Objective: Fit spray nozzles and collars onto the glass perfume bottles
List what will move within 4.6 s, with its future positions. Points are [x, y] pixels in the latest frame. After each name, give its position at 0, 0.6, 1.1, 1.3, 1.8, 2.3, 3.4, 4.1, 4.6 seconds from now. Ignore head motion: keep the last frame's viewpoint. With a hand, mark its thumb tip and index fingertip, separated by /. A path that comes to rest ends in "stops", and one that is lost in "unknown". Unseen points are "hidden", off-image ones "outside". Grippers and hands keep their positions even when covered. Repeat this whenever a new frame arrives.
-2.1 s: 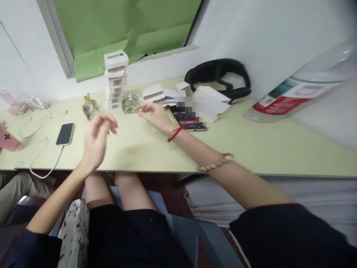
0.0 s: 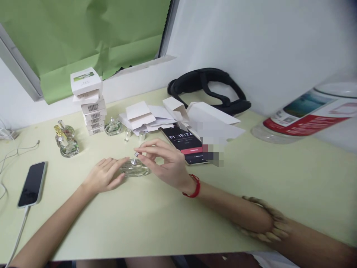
silver metal collar: [142, 136] [142, 136] [142, 136] [142, 136] [142, 136] [142, 136] [141, 138] [139, 140] [132, 160]
right hand: [138, 155]/[132, 152] [137, 162]/[129, 161] [136, 162]/[131, 155] [134, 161]/[132, 160] [136, 163]/[132, 162] [133, 163]/[133, 162] [143, 147]/[136, 135] [140, 142]/[138, 134] [135, 162]/[130, 159]

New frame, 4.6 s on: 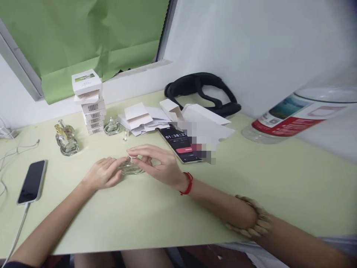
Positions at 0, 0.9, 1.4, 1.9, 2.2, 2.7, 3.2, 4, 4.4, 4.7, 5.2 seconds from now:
clear glass perfume bottle: [131, 167] [131, 166] [130, 168] [127, 164] [120, 165] [96, 168] [71, 162] [71, 155] stops
silver metal collar: [131, 157] [132, 158] [131, 159] [128, 157] [120, 155] [94, 159] [66, 154] [66, 147] stops
left hand: [121, 172]/[126, 160] [123, 172]/[126, 161] [123, 173]/[125, 162] [120, 175]/[118, 163] [118, 174]/[115, 161] [95, 171]/[90, 167] [69, 163]/[65, 161] [89, 167]/[88, 163] [108, 180]/[104, 179] stops
right hand: [134, 159]/[128, 156] [134, 162]/[130, 158] [131, 166]/[129, 159] [126, 173]/[126, 160] [118, 174]/[119, 162] [115, 173]/[109, 164] [118, 169]/[111, 165] [114, 164]/[111, 160] [115, 145]/[113, 128] [115, 142]/[113, 126] [112, 145]/[105, 137]

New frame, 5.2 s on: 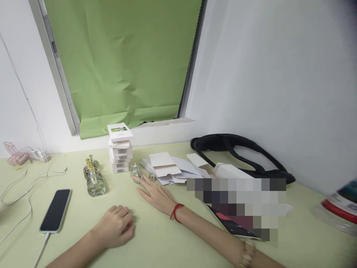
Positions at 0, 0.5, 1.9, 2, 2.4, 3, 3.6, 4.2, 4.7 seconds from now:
clear glass perfume bottle: [136, 173] [135, 181] [129, 198] [129, 198] [129, 197] [135, 209] [137, 208] [135, 210] [138, 210]
small spray nozzle: hidden hidden hidden hidden [138, 186] [138, 200] stops
left hand: [131, 227]/[129, 227] [128, 220]/[128, 217] [125, 210]/[123, 202] [125, 210]/[123, 202] [125, 214]/[131, 205] [128, 223]/[138, 216] [127, 222]/[136, 216] [130, 225]/[135, 215] [132, 226]/[137, 216]
right hand: [140, 187]/[133, 176] [143, 192]/[140, 193] [142, 191]/[135, 186] [141, 192]/[135, 190] [140, 187]/[137, 186] [142, 196]/[138, 197] [141, 198]/[139, 198] [138, 202]/[136, 201] [139, 201]/[137, 200]

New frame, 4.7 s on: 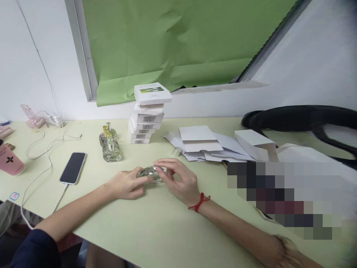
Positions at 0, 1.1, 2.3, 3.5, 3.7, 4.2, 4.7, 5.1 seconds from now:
clear glass perfume bottle: [151, 176] [151, 173] [151, 173] [150, 172] [149, 171] [151, 168] stops
small spray nozzle: [156, 167] [156, 166] [154, 164] [155, 164] [153, 163] [154, 160] stops
right hand: [157, 167]/[156, 167] [156, 168]/[159, 165] [158, 166]/[155, 160] [158, 165]/[155, 161] [158, 165]/[155, 160] [163, 156]/[156, 148] [160, 159]/[167, 142] [158, 159]/[160, 145]

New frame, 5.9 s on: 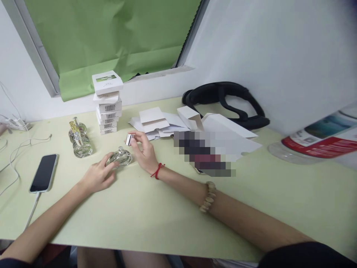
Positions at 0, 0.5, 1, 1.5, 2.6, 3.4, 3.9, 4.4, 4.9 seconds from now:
small spray nozzle: [120, 150] hidden hidden hidden [109, 181] [125, 142] [123, 140] [119, 151] [118, 151]
left hand: [112, 172]/[117, 165] [112, 173]/[117, 165] [112, 171]/[116, 163] [105, 167]/[97, 171] [112, 160]/[112, 168] [112, 162]/[111, 155] stops
right hand: [130, 140]/[126, 135] [129, 146]/[126, 140] [127, 142]/[124, 137] [126, 149]/[124, 138] [107, 184]/[111, 177] [126, 144]/[122, 141] [125, 144]/[123, 139] [120, 150]/[118, 149] [121, 151]/[117, 149]

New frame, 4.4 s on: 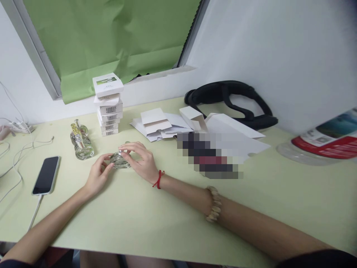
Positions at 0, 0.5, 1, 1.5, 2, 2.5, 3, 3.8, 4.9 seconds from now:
silver metal collar: [128, 143] [128, 143] [128, 143] [128, 143] [128, 143] [128, 143] [128, 143] [126, 148] [120, 154]
right hand: [122, 152]/[119, 151] [123, 153]/[118, 151] [123, 152]/[119, 153] [123, 153]/[119, 154] [123, 154]/[120, 153] [122, 153]/[120, 153] [122, 153]/[120, 152] [129, 149]/[123, 146] [122, 156]/[115, 151]

